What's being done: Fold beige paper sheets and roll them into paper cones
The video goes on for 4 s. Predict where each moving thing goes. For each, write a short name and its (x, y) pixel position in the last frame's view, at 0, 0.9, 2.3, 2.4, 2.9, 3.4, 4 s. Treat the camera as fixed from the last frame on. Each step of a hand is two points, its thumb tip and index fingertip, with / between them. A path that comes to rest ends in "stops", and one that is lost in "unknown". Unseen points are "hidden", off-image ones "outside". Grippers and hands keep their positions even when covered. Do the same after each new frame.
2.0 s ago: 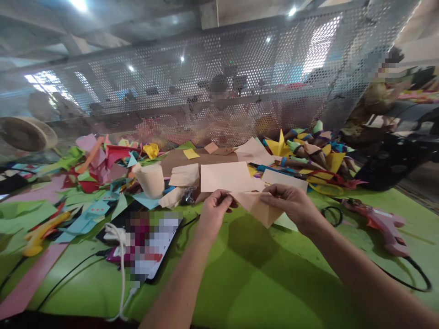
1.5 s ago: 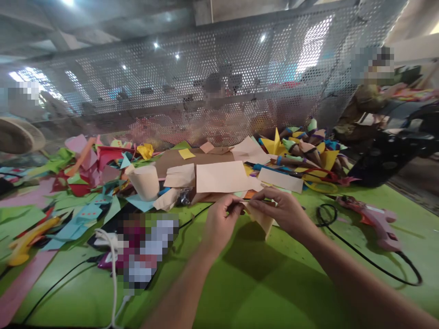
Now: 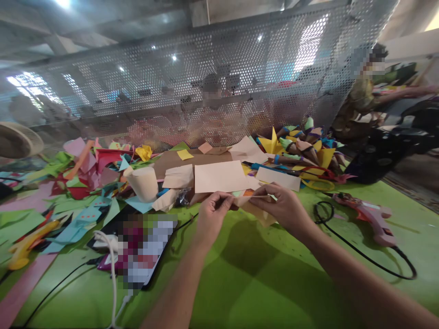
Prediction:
folded beige paper sheet: (255, 209) (253, 213) (247, 195) (247, 193) (248, 193) (251, 193) (253, 193)
left hand: (234, 197)/(234, 201) (240, 206)/(240, 212) (236, 197)/(244, 195) stops
right hand: (251, 198)/(252, 199) (249, 204)/(251, 206) (243, 201)/(240, 211) (243, 200)/(240, 210) (240, 204)/(237, 206) (239, 207)/(237, 207) (240, 206)/(238, 211)

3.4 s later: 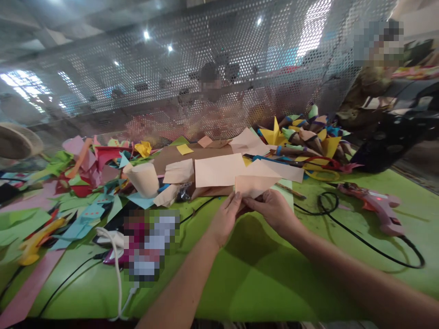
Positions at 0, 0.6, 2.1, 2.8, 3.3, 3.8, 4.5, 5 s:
folded beige paper sheet: (252, 186) (254, 186) (258, 201) (259, 194) (258, 195) (254, 203) (254, 208) (253, 212)
right hand: (241, 200)/(238, 201) (241, 200)/(239, 204) (255, 188)/(256, 189) (262, 179)/(264, 182) (259, 181)/(261, 185) (253, 191)/(254, 192) (250, 194)/(250, 197) (250, 191)/(249, 195)

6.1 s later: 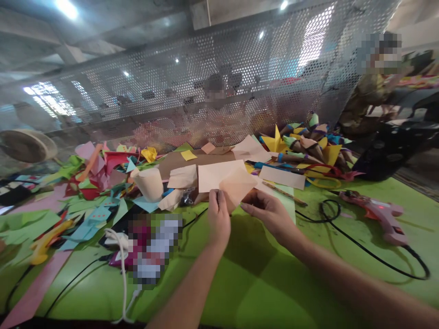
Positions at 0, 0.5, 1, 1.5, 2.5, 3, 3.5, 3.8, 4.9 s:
folded beige paper sheet: (237, 190) (246, 190) (242, 195) (248, 197) (256, 212) (246, 209) (244, 208) (241, 199) (246, 207)
left hand: (221, 193)/(224, 199) (228, 193)/(231, 202) (231, 192)/(233, 200) (233, 193)/(238, 197) (246, 200)/(252, 210) (240, 195)/(243, 201) (241, 198)/(241, 193) (232, 196)/(230, 189) (236, 199)/(237, 195)
right hand: (242, 204)/(245, 203) (240, 205)/(244, 207) (247, 199)/(250, 199) (263, 184)/(260, 184) (258, 199)/(250, 200) (252, 201)/(240, 194) (250, 200)/(244, 193) (255, 192)/(256, 184) (265, 189)/(264, 186)

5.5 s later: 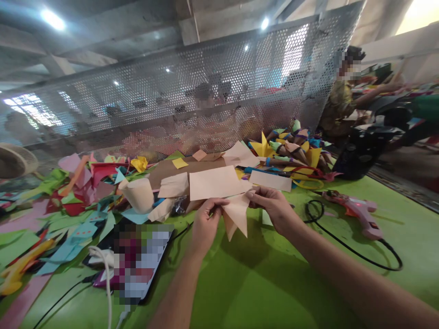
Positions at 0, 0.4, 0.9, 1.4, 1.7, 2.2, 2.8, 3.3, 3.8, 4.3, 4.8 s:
left hand: (222, 206)/(229, 204) (227, 210)/(234, 205) (227, 210)/(236, 206) (227, 209)/(234, 207) (225, 209)/(232, 204) (227, 208)/(233, 201) (232, 208)/(229, 197) (232, 204)/(233, 199) (228, 202)/(229, 199) (232, 205)/(230, 202) (233, 206)/(232, 203)
right hand: (247, 193)/(249, 199) (245, 195)/(247, 197) (244, 196)/(248, 199) (246, 193)/(248, 199) (251, 187)/(253, 190) (239, 212)/(229, 206) (236, 208)/(231, 206) (238, 202)/(236, 203) (239, 201)/(244, 199) (240, 200)/(244, 196) (242, 197)/(243, 200)

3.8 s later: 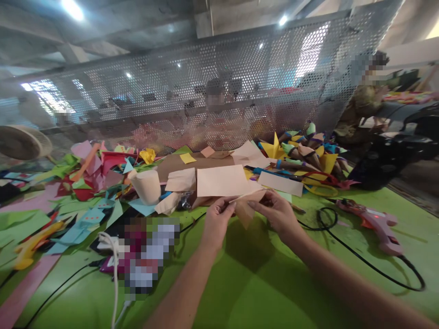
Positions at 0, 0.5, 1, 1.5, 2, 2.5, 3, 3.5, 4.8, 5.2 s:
folded beige paper sheet: (246, 206) (246, 216) (246, 217) (249, 218) (251, 218) (253, 223) (254, 225) (253, 222) (247, 225) (247, 223)
left hand: (239, 202)/(239, 198) (242, 204)/(240, 202) (243, 206)/(242, 202) (244, 208)/(244, 208) (244, 211)/(247, 211) (244, 214)/(249, 213) (244, 213)/(247, 213) (246, 214)/(247, 214) (246, 214)/(248, 213) (245, 210)/(247, 203)
right hand: (249, 201)/(254, 200) (251, 200)/(254, 196) (254, 198)/(253, 200) (254, 199)/(255, 200) (250, 205)/(249, 202) (250, 205)/(250, 209) (255, 198)/(260, 207) (256, 197)/(263, 205) (254, 199)/(255, 202) (252, 201)/(254, 205)

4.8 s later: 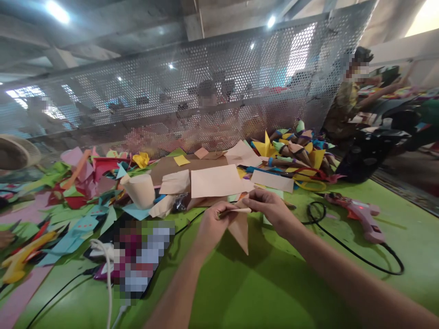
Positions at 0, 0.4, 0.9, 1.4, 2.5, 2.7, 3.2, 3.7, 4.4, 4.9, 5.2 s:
folded beige paper sheet: (239, 223) (239, 222) (235, 221) (235, 212) (232, 222) (231, 222) (236, 216) (242, 223) (243, 224) (230, 205) (231, 206)
left hand: (238, 213)/(240, 211) (236, 209)/(239, 202) (234, 208)/(232, 192) (229, 202)/(231, 205) (230, 206)/(231, 210) (232, 207)/(232, 211) (233, 209)/(233, 214) (237, 217)/(240, 220) (234, 225)/(234, 223) (232, 205)/(234, 204) (231, 206)/(235, 207)
right hand: (244, 198)/(247, 200) (243, 200)/(246, 203) (241, 202)/(241, 204) (245, 196)/(247, 197) (239, 205)/(242, 209) (239, 207)/(241, 210) (239, 206)/(241, 208) (237, 208)/(240, 211) (237, 207)/(241, 210) (240, 201)/(244, 201) (239, 204)/(244, 207)

